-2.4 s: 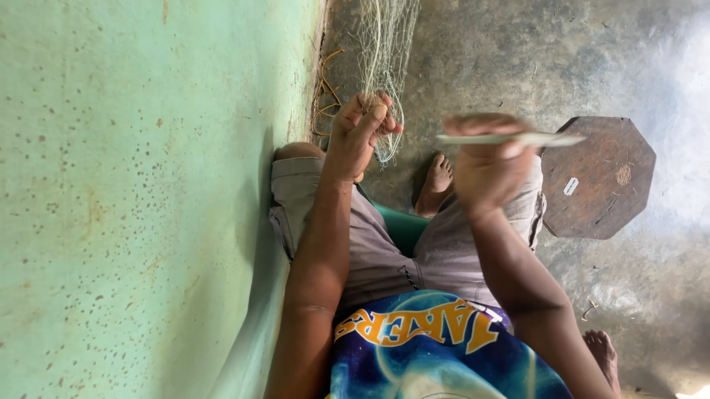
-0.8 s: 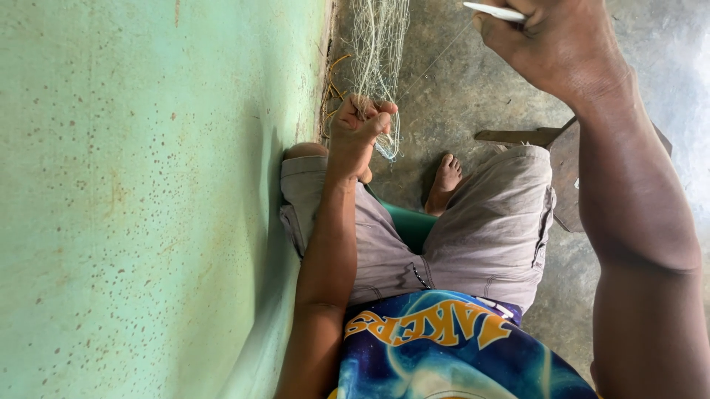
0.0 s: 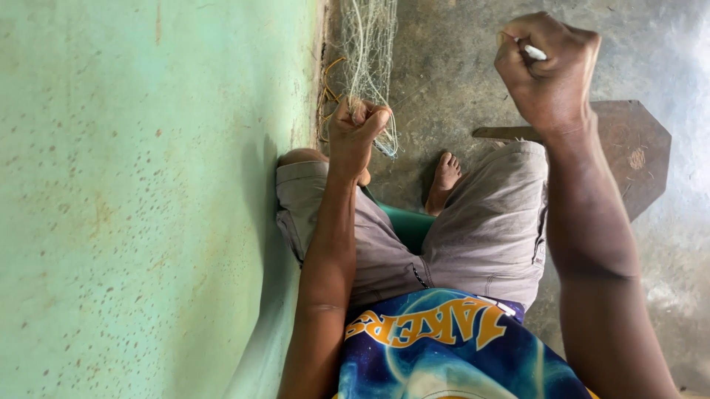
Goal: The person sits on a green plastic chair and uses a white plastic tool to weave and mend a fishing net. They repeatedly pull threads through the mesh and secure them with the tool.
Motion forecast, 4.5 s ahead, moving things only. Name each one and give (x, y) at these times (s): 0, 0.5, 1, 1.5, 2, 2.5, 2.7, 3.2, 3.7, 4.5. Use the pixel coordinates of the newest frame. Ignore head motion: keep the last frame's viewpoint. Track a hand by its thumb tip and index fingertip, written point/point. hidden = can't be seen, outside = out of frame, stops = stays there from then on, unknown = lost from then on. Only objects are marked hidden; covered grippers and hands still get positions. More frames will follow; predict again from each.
fishing net: (368, 55) (410, 60) (427, 61) (423, 62) (435, 60) (434, 54) (411, 52) (405, 51) (391, 57) (393, 61)
white plastic netting needle: (532, 51) (584, 147) (528, 206) stops
small razor blade: (583, 175) (583, 175) (583, 175) (587, 171) (585, 170) (593, 215) (596, 224) (491, 178) (423, 104) (422, 102)
left hand: (384, 115)/(357, 126) (412, 115)/(389, 125) (417, 119)/(396, 125) (414, 113)/(395, 121) (410, 110)/(388, 119) (405, 108)/(386, 118) (398, 109)/(382, 116) (404, 109)/(391, 114) (406, 111)/(392, 113) (410, 113)/(397, 117)
right hand: (517, 34)/(507, 43) (580, 140)/(559, 140) (560, 199)/(556, 191) (579, 176)/(595, 189) (586, 175)/(609, 197) (592, 216)/(604, 229) (592, 225)/(599, 229) (493, 182)/(497, 172) (420, 114)/(424, 106) (422, 110)/(421, 107)

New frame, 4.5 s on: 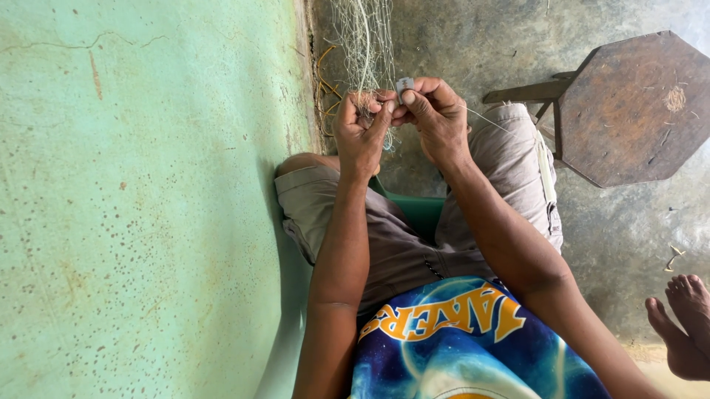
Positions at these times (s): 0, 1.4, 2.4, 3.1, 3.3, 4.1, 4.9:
fishing net: (364, 50) (384, 50) (428, 24) (447, 101) (455, 111) (453, 49) (450, 83)
white plastic netting needle: (546, 171) (579, 166) (637, 97) stops
small razor blade: (405, 86) hidden hidden (595, 133) stops
left hand: (393, 102)/(380, 109) (382, 99)/(366, 107) (382, 116)/(369, 120) (345, 209)/(349, 207) (389, 212)/(393, 199) (414, 119)/(405, 119) (355, 155)/(360, 152)
right hand: (407, 95)/(407, 91) outside (639, 134)/(637, 137) (605, 158)/(596, 163) (527, 147)/(470, 171) (567, 130)/(561, 126) (571, 133)/(567, 129)

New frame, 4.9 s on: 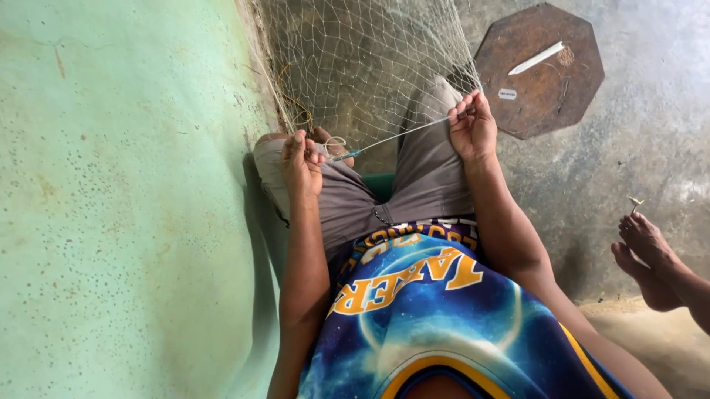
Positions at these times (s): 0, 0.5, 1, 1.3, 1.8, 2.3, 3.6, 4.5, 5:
fishing net: (366, 67) (365, 96) (354, 103) (359, 110) (354, 111) (354, 120) (356, 128) (356, 121) (366, 110)
left hand: (298, 136)/(303, 134) (309, 160)/(304, 157) (307, 154)/(301, 161) (329, 160)/(325, 158) (314, 164)/(312, 159) (323, 168)/(322, 172) (313, 179)/(316, 196) (303, 179)/(314, 164) (312, 170)/(319, 160)
right hand: (480, 95)/(474, 91) (481, 110)/(468, 117) (447, 123)/(444, 126) (453, 117)/(440, 125) (440, 133)/(436, 135) (423, 134)/(420, 134) (435, 129)/(432, 127) (445, 136)/(438, 138) (454, 118)/(447, 118)

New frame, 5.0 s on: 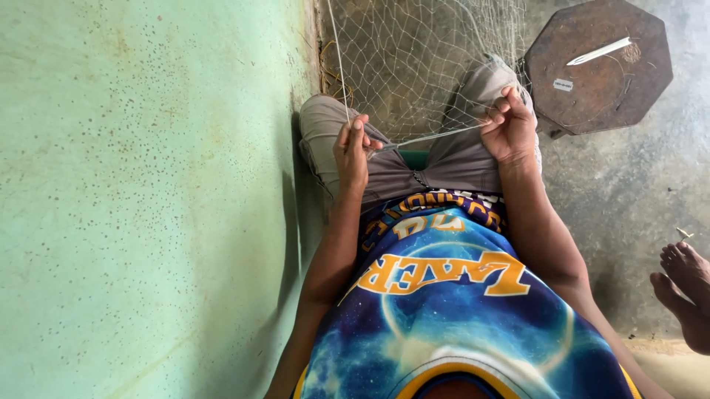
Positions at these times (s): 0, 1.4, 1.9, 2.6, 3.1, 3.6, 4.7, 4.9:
fishing net: (422, 69) (425, 46) (452, 16) (428, 21) (414, 24) (415, 25) outside outside
left hand: (356, 123)/(363, 116) (358, 129)/(363, 128) (379, 121)/(382, 122) (348, 115)/(351, 118) (319, 118)/(326, 110) (314, 114)/(323, 104) (316, 87)/(310, 100) (319, 84)/(314, 98)
right hand: (512, 90)/(505, 88) (518, 91)/(510, 93) (550, 91)/(539, 90) (533, 92)/(522, 94) (489, 102)/(478, 105) (499, 94)/(490, 101) (445, 85)/(440, 83) (442, 88)/(439, 85)

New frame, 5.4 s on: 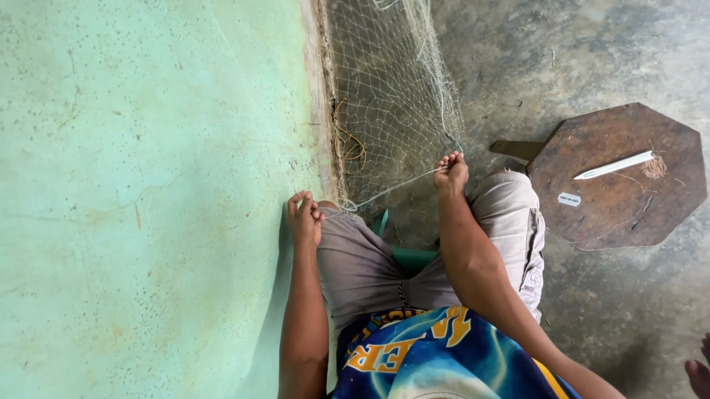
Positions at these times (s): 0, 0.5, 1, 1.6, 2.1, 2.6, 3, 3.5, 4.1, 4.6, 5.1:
fishing net: (390, 100) (427, 98) (406, 144) (392, 165) (418, 140) (425, 140) (418, 158) (435, 159) (411, 170) (411, 146) (351, 120)
small razor blade: (569, 199) (569, 199) (569, 199) (569, 199) (569, 199) (569, 199) (569, 199) (569, 199) (492, 218) (393, 243) (413, 199)
left hand: (309, 192)/(305, 194) (317, 191)/(321, 183) (321, 230)/(329, 222) (333, 232)/(342, 226) (346, 229)/(354, 224) (354, 221)/(362, 221) (361, 222)/(365, 222) (362, 229)/(369, 229) (356, 229)/(360, 230) (347, 206)/(356, 200) (343, 186)/(347, 178)
right hand: (461, 152)/(457, 151) (551, 125)/(551, 130) (530, 215)/(528, 226) (498, 241)/(496, 243) (521, 201)/(530, 191) (551, 190)/(541, 183) (614, 191)/(616, 194) (564, 221)/(587, 204) (561, 239)/(563, 231) (387, 244)/(380, 253) (401, 196)/(400, 196)

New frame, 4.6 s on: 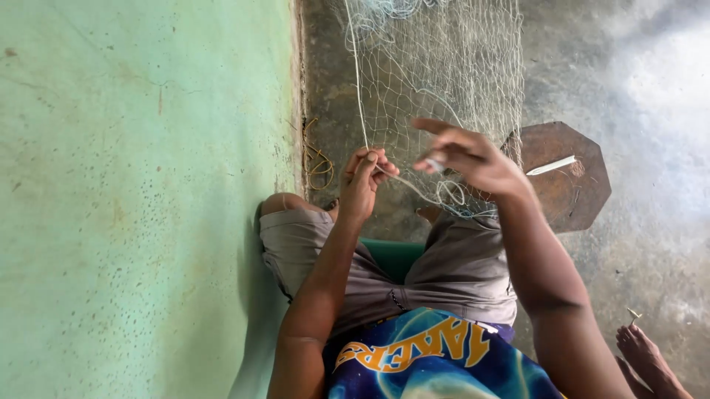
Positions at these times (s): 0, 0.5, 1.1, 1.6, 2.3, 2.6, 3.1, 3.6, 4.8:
fishing net: (442, 94) (387, 74) (365, 91) (356, 107) (363, 114) stops
small razor blade: (435, 165) (428, 157) (411, 162) (408, 162) (407, 161) (412, 159) stops
left hand: (372, 156)/(379, 152) (367, 139)/(369, 134) (335, 137)/(345, 143) (334, 152)/(337, 155) (335, 151)/(343, 153) (337, 151)/(343, 151) (333, 151)/(336, 152) (339, 155)/(338, 151) (348, 157)/(343, 151)
right hand: (440, 154)/(435, 160) (425, 145)/(422, 146) (406, 149)/(405, 150) (393, 160)/(393, 160) (396, 161)/(398, 161) (400, 160)/(402, 161) stops

